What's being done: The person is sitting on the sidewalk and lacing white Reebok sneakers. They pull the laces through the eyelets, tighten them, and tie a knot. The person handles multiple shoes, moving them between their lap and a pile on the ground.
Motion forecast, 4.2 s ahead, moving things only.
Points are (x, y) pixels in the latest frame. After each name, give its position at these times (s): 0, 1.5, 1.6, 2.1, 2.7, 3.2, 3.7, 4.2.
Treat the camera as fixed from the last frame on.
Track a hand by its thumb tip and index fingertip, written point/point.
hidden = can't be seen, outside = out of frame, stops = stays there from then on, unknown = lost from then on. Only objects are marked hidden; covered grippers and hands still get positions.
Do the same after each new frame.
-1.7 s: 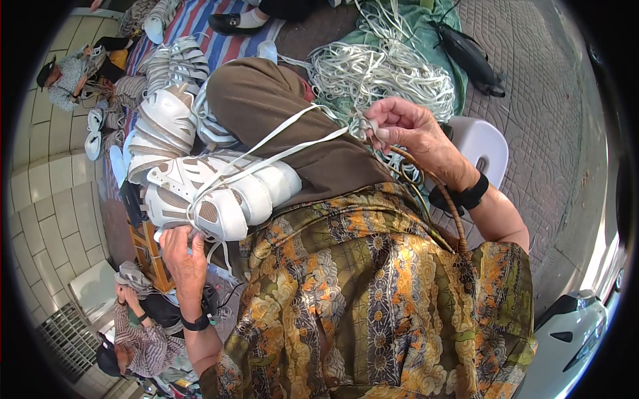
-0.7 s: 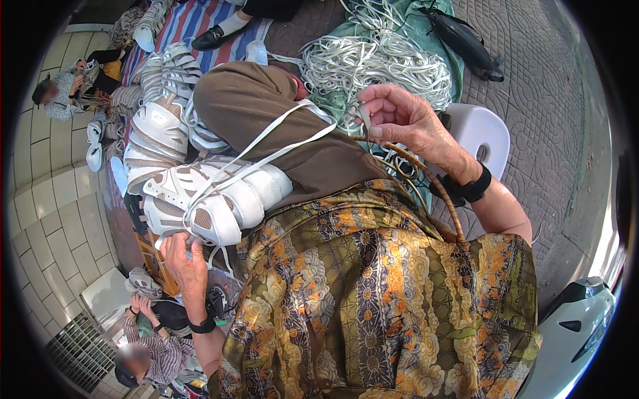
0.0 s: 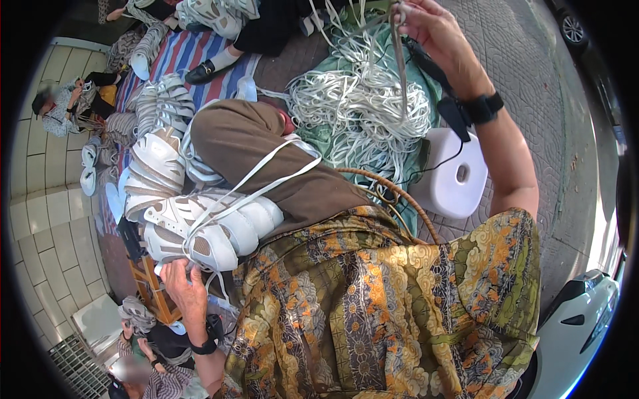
tangled grey-beige shoelace: (398, 45) (310, 7) (292, 12) (232, 51) (224, 71) (241, 65) (263, 2) outside
left hand: (197, 263)/(187, 266) (186, 272)/(181, 268) (168, 272)/(168, 269) (223, 63)/(223, 36) (204, 59)/(222, 55) (216, 61)/(232, 54) (194, 88)/(201, 77) (170, 132)/(178, 118)
right hand: (404, 8)/outside outside outside (241, 30)/(222, 31) (267, 33)/(255, 34) (258, 39)/(250, 44) outside outside

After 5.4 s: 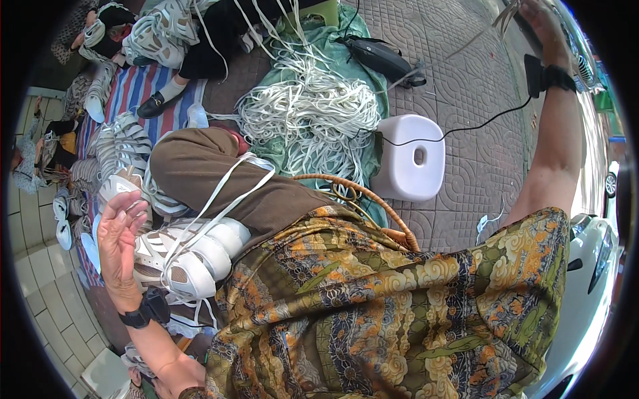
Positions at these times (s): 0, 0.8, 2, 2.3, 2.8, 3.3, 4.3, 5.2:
white shoelace: (188, 239) (188, 239) (188, 239) (182, 252) (189, 250) (195, 252) (202, 249) (207, 260)
left hand: (123, 212)/(126, 193) (132, 263)/(130, 244) (159, 312)/(149, 301) (171, 317)/(161, 307) (185, 304)/(176, 297) (194, 285)/(192, 288) (192, 282)/(206, 284) (183, 283)/(165, 285)
right hand: outside (475, 65)/(478, 62) (270, 130)/(259, 124) (202, 201)/(195, 199) (169, 245)/(168, 243) (161, 274)/(164, 270) (174, 268)/(173, 265) (183, 270)/(183, 262)

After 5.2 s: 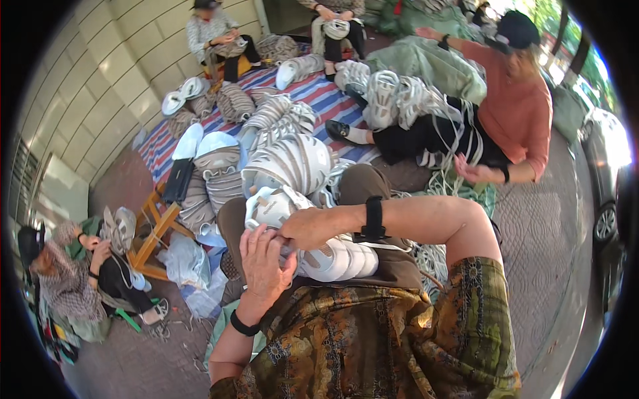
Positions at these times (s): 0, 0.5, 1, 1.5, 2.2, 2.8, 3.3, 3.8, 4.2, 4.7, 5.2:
white Reebok sneaker upper: (285, 224) (290, 227) (290, 228) (288, 226) (289, 228) (296, 231) (295, 236) stops
white shoelace: (299, 259) (280, 264) (273, 271) (280, 271) (283, 273) (298, 227) (308, 241) (317, 239) (321, 241) (300, 243) (308, 240)
left hand: (289, 253)/(284, 239) (289, 258)/(280, 245) (284, 259)/(281, 250) (281, 258)/(283, 247) (283, 260)/(283, 255) (289, 259)/(289, 249) (274, 269)/(275, 265) (289, 286)/(290, 284) (290, 287)/(290, 284) (285, 289)/(284, 286) (290, 289)/(290, 287)
right hand: (295, 247)/(295, 242) (286, 245)/(281, 244) (286, 249)/(283, 247) (288, 251)/(289, 243) (290, 259)/(283, 245) (349, 109)/(351, 109) (336, 180)/(336, 184) (328, 311)/(322, 302) (336, 331)/(328, 319) (330, 354)/(315, 344) (313, 360)/(293, 352)

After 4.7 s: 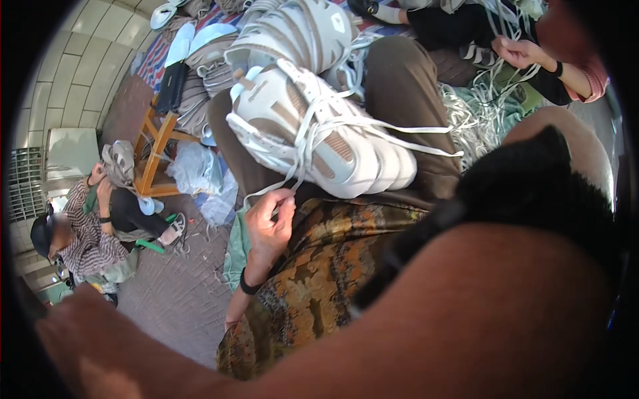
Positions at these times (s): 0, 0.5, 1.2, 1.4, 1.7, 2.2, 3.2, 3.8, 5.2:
white shoelace: (315, 132) (320, 128) (311, 126) (307, 126) (305, 122) (308, 122) (320, 129) (313, 132) (311, 142)
left hand: (291, 196)/(290, 192) (299, 196)/(298, 193) (294, 198)/(296, 194) (295, 198)/(295, 194) (295, 199)/(296, 192) (298, 197)/(299, 191) (280, 193)/(281, 187) (311, 168)/(300, 159) (295, 182)/(294, 167)
right hand: (320, 379)/(297, 357) (290, 388)/(259, 373) (391, 34)/(392, 35) (387, 37)/(391, 39) (385, 37)/(390, 38) (391, 40)/(395, 39) (411, 54)/(408, 39) (343, 115)/(337, 111) (320, 113)/(310, 108)

